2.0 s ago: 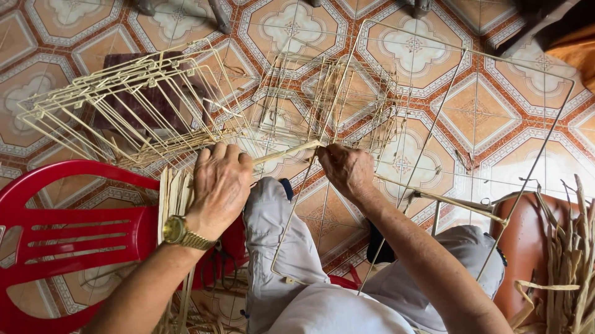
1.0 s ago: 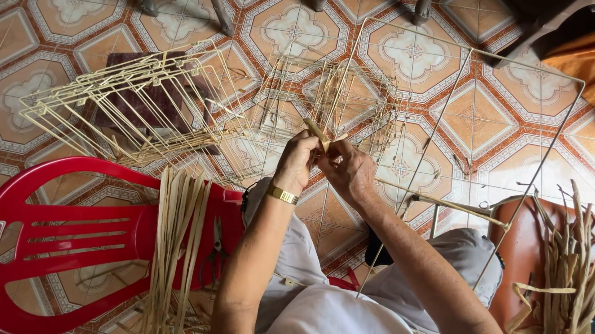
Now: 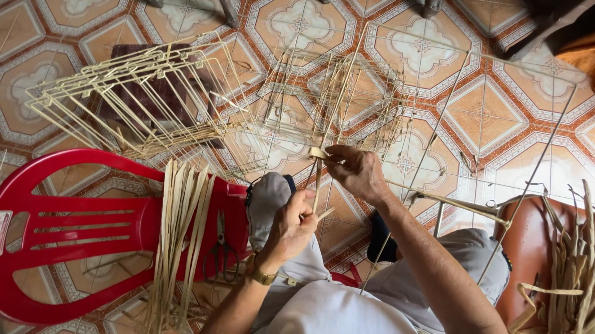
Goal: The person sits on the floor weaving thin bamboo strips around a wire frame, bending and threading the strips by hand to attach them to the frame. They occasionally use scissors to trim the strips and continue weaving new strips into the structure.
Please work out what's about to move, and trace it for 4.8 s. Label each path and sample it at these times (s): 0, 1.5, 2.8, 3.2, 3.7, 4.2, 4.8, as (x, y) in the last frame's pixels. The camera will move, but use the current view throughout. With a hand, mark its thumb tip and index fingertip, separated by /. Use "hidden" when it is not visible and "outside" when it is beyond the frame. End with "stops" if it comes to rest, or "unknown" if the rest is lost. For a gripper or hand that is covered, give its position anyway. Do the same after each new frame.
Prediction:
rectangular wire frame: (418, 169) (411, 172) (400, 176) (400, 174) (401, 174) (399, 175) (404, 175)
thin bamboo strip: (317, 186) (322, 203) (308, 196) (316, 204) (318, 203) (347, 208) (354, 205)
black-handled scissors: (221, 246) (221, 246) (221, 246) (219, 238) (214, 247) (245, 254) (293, 211)
left hand: (314, 213)/(311, 193) (326, 227)/(330, 226) (306, 244)/(314, 250) (224, 248)/(220, 241) (219, 263)/(210, 254) (266, 247)/(267, 225) (304, 215)/(320, 212)
right hand: (332, 164)/(329, 149) (320, 171)/(314, 167) (307, 191)/(303, 196) (311, 190)/(307, 201) (311, 189)/(309, 202) (335, 171)/(329, 178) (333, 161)/(331, 166)

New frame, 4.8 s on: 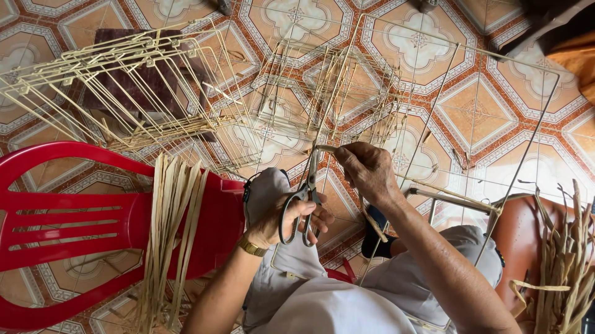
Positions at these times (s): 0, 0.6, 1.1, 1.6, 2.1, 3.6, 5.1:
rectangular wire frame: (409, 169) (424, 183) stops
thin bamboo strip: (359, 197) (360, 208) (353, 227) (351, 229) (352, 229) (349, 227) (388, 230)
black-handled scissors: (305, 197) (313, 201) (332, 205) (337, 204) (338, 203) (355, 192) (205, 250)
left hand: (309, 204)/(324, 202) (314, 215)/(322, 212) (321, 218)/(312, 211) (325, 219)/(315, 210) (325, 218)/(316, 208) (333, 200)/(332, 189) (385, 202)/(386, 203)
right hand: (340, 151)/(337, 156) (363, 200)/(354, 201) (387, 184)/(380, 180) (388, 183)/(383, 185) (386, 183)/(381, 186) (385, 185)/(375, 191) (391, 216)/(380, 214)

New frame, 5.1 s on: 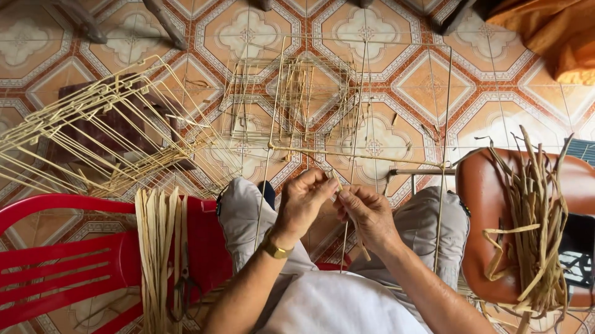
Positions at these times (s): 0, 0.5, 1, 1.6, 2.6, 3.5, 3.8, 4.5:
rectangular wire frame: (353, 158) (353, 158) (353, 158) (348, 162) (324, 178) (336, 182) (334, 180) (325, 181)
thin bamboo strip: (346, 209) (344, 212) (322, 181) (251, 197) (320, 227) (334, 182) (331, 194) (327, 213)
left hand: (333, 183)/(336, 184) (332, 167)/(328, 176) (297, 132)/(302, 136) (242, 156)/(246, 161) (320, 189)/(316, 197) (330, 176)/(331, 181) (329, 179)/(330, 174) (194, 282)/(185, 280)
right hand: (346, 195)/(337, 196) (340, 196)/(332, 203) (345, 218)/(336, 220) (331, 253)/(327, 249) (345, 160)/(346, 149) (348, 184)/(346, 177) (341, 185)/(340, 178) (332, 180)/(337, 185)

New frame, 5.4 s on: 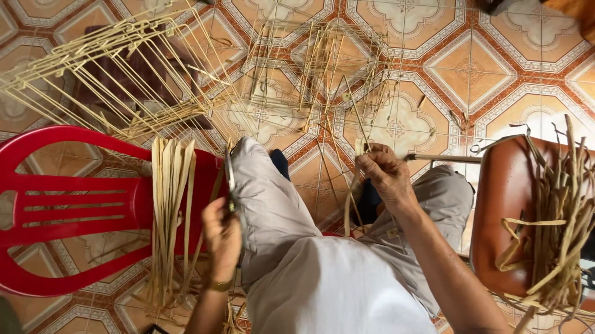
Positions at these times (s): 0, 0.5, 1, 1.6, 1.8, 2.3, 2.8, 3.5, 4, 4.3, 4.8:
thin bamboo strip: (351, 190) (346, 191) (350, 190) (349, 190) (348, 186) (346, 190) (325, 180) (351, 160) (331, 157) (337, 179) (370, 217)
black-handled scissors: (231, 199) (293, 196) (347, 179) (205, 198) (195, 215) (204, 220) stops
left hand: (239, 212)/(226, 200) (308, 197)/(307, 190) (349, 194)/(341, 183) (216, 202)/(199, 202) (205, 227)/(188, 220) (291, 178)/(281, 168) (327, 165)/(329, 169) (348, 162)/(352, 162) (343, 154)/(336, 154) (367, 180)/(359, 189) (347, 176)/(349, 176)
right hand: (362, 161)/(359, 166) (357, 160)/(356, 163) (358, 161)/(354, 165) (357, 164)/(355, 169) (361, 163)/(357, 167) (359, 164)/(354, 168) (373, 164)/(370, 154) (378, 153)/(368, 156) (361, 154)/(358, 158) (358, 156)/(354, 158) (357, 168)/(358, 164)

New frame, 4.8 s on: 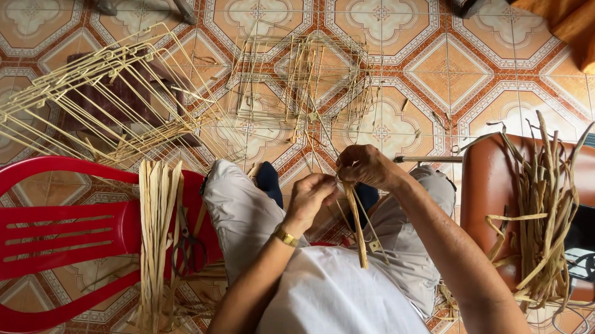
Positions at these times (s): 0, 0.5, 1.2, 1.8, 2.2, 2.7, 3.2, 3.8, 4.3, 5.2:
rectangular wire frame: (338, 174) (340, 175) (346, 168) (345, 162) (354, 161) (356, 169) (355, 181) (347, 181) (347, 188) (340, 197)
thin bamboo strip: (356, 223) (352, 219) (370, 190) (341, 159) (369, 167) (346, 139) (342, 119) (342, 129) (361, 174) (339, 172)
left hand: (331, 183)/(334, 184) (336, 178)/(340, 178) (341, 166)/(342, 164) (342, 153)/(343, 149) (343, 138)/(343, 139) (307, 115)/(296, 114) (353, 142)/(350, 148) (346, 152)/(343, 162) (345, 189)/(337, 189) (342, 196)/(347, 197)
right hand: (340, 175)/(340, 171) (343, 174)/(341, 169) (352, 158)/(350, 162) (353, 142)/(351, 149) (363, 143)/(358, 147) (371, 157)/(367, 161) (369, 172)/(367, 173) (373, 175)/(379, 172) (352, 186)/(349, 184) (343, 199)/(356, 197)

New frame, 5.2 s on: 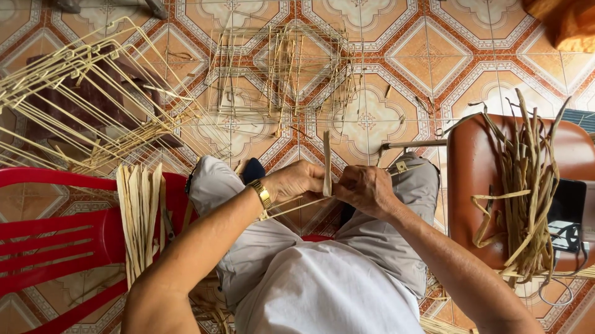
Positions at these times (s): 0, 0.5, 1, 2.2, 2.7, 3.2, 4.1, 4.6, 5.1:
rectangular wire frame: (330, 190) (334, 193) (335, 194) (328, 178) (325, 179) (328, 175) (330, 189) stops
thin bamboo strip: (327, 165) (346, 167) (342, 188) (321, 135) (329, 143) (321, 150) (324, 177) (338, 188) (319, 161)
left hand: (331, 189)/(336, 190) (331, 181)/(333, 182) (329, 188)/(333, 189) (308, 103)/(293, 103) (336, 164)/(331, 171) (326, 164)/(325, 168) (329, 190)/(332, 190) (324, 185)/(335, 179) (300, 132)/(299, 143)
right hand: (333, 192)/(345, 189) (345, 196)/(346, 192) (344, 194)/(345, 191) (339, 179)/(334, 161) (335, 177)/(334, 171) (336, 174)/(333, 167) (334, 187)/(335, 180) (332, 191)/(333, 183) (332, 188)/(331, 168)

